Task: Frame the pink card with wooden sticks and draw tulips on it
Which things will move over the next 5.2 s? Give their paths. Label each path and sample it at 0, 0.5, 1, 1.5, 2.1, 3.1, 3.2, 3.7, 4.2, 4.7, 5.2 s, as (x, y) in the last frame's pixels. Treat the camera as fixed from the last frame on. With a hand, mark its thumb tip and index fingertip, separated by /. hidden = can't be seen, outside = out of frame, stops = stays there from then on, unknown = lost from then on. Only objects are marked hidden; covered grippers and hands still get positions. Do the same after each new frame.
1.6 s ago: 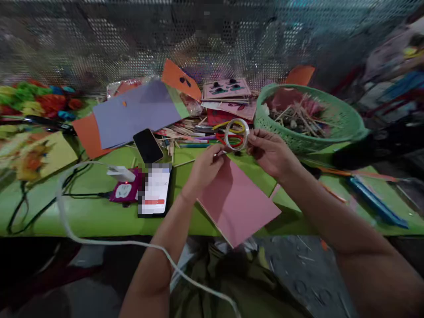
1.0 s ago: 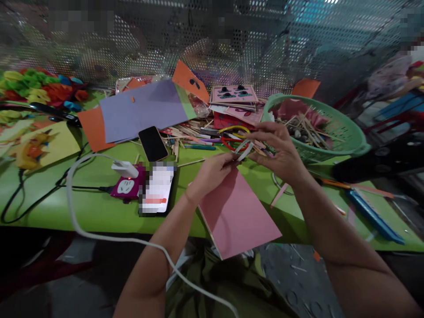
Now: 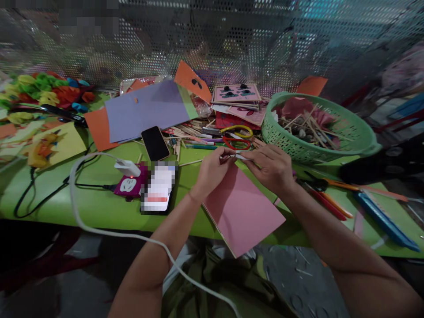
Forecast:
pink card with stick frame: (242, 208) (247, 215) (245, 212) (243, 207) (242, 200) (241, 174) stops
thin white tape roll: (246, 158) (245, 159) (246, 160) (250, 158) (259, 152) (269, 176) (256, 173) (244, 166) stops
left hand: (232, 159)/(235, 156) (234, 159)/(232, 158) (233, 159)/(232, 160) (233, 157)/(231, 158) (228, 157)/(225, 158) (226, 148)/(221, 150) (226, 149)/(219, 153) (229, 152)/(224, 153) (231, 152)/(226, 150) (231, 151)/(226, 150) (226, 149)/(219, 155)
right hand: (242, 159)/(237, 159) (242, 159)/(237, 160) (241, 160)/(235, 159) (240, 157)/(237, 158) (254, 145)/(253, 147) (258, 158)/(262, 161) (241, 157)/(246, 161) (233, 150)/(233, 154) (229, 148)/(231, 153) (229, 148)/(229, 153) (231, 158)/(227, 155)

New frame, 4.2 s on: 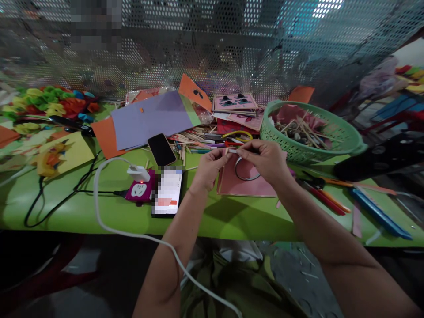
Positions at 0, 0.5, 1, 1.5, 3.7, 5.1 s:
pink card with stick frame: (248, 175) (247, 175) (247, 174) (246, 173) (254, 173) (275, 183)
thin white tape roll: (248, 167) (247, 168) (249, 168) (264, 164) (307, 165) (335, 171)
left hand: (238, 154)/(233, 152) (238, 153)/(232, 152) (232, 151)/(226, 157) (228, 150)/(222, 157) (231, 150)/(220, 154) (280, 160)/(280, 167)
right hand: (236, 151)/(237, 155) (236, 151)/(235, 156) (237, 160)/(233, 157) (253, 163)/(249, 152) (289, 151)/(288, 156) (316, 154)/(310, 159)

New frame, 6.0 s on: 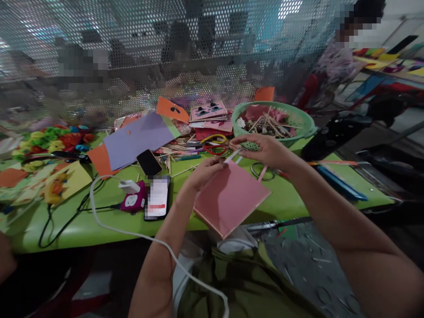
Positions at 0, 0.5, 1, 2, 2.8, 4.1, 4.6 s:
pink card with stick frame: (231, 197) hidden hidden (218, 195) (214, 189) (219, 188) (220, 189)
thin white tape roll: (244, 152) hidden hidden (212, 154) stops
red-handled scissors: (209, 148) (209, 148) (209, 148) (209, 148) (230, 140) (239, 160) (236, 161)
right hand: (239, 153)/(230, 146) (261, 158)/(255, 157) (303, 171)/(295, 166) (218, 151)/(211, 142) (235, 151)/(227, 138) (244, 163)/(228, 158) (241, 165)/(225, 160)

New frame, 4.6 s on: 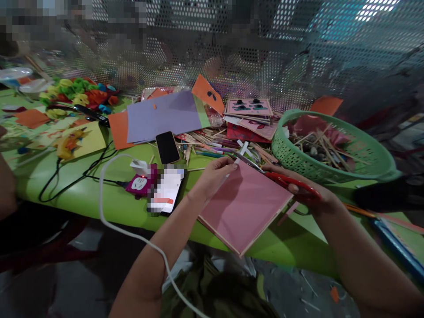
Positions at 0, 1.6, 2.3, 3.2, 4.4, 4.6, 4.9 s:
pink card with stick frame: (245, 205) (237, 199) (230, 199) (237, 203) (244, 199) (247, 193) (246, 180)
thin white tape roll: (250, 157) (219, 144) (217, 146) (245, 139) (244, 146) stops
red-handled scissors: (280, 178) hidden (231, 141) (239, 147) stops
left hand: (241, 166)/(233, 170) (227, 160)/(225, 166) (224, 161)/(220, 167) (235, 164)/(232, 170) (233, 174)/(230, 180) (227, 170)/(223, 175) (216, 144)/(208, 143)

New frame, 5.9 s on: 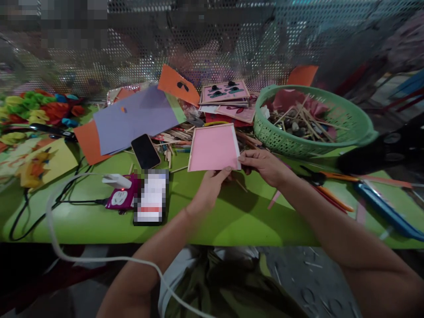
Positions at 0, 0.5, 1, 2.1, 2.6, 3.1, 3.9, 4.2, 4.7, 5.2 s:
right hand: (233, 159)/(242, 168) (238, 166)/(243, 170) (240, 170)/(242, 175) (240, 170)/(242, 175) (237, 169)/(242, 174) (231, 169)/(238, 173) (231, 169)/(238, 173) (230, 169)/(238, 174) (235, 169)/(240, 172) (236, 170)/(239, 174)

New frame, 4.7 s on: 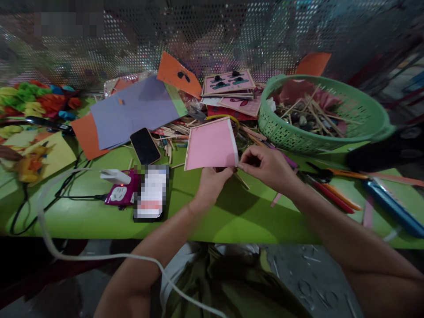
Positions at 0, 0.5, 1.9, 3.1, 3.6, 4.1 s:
pink card with stick frame: (211, 145) (211, 146) (207, 151) stops

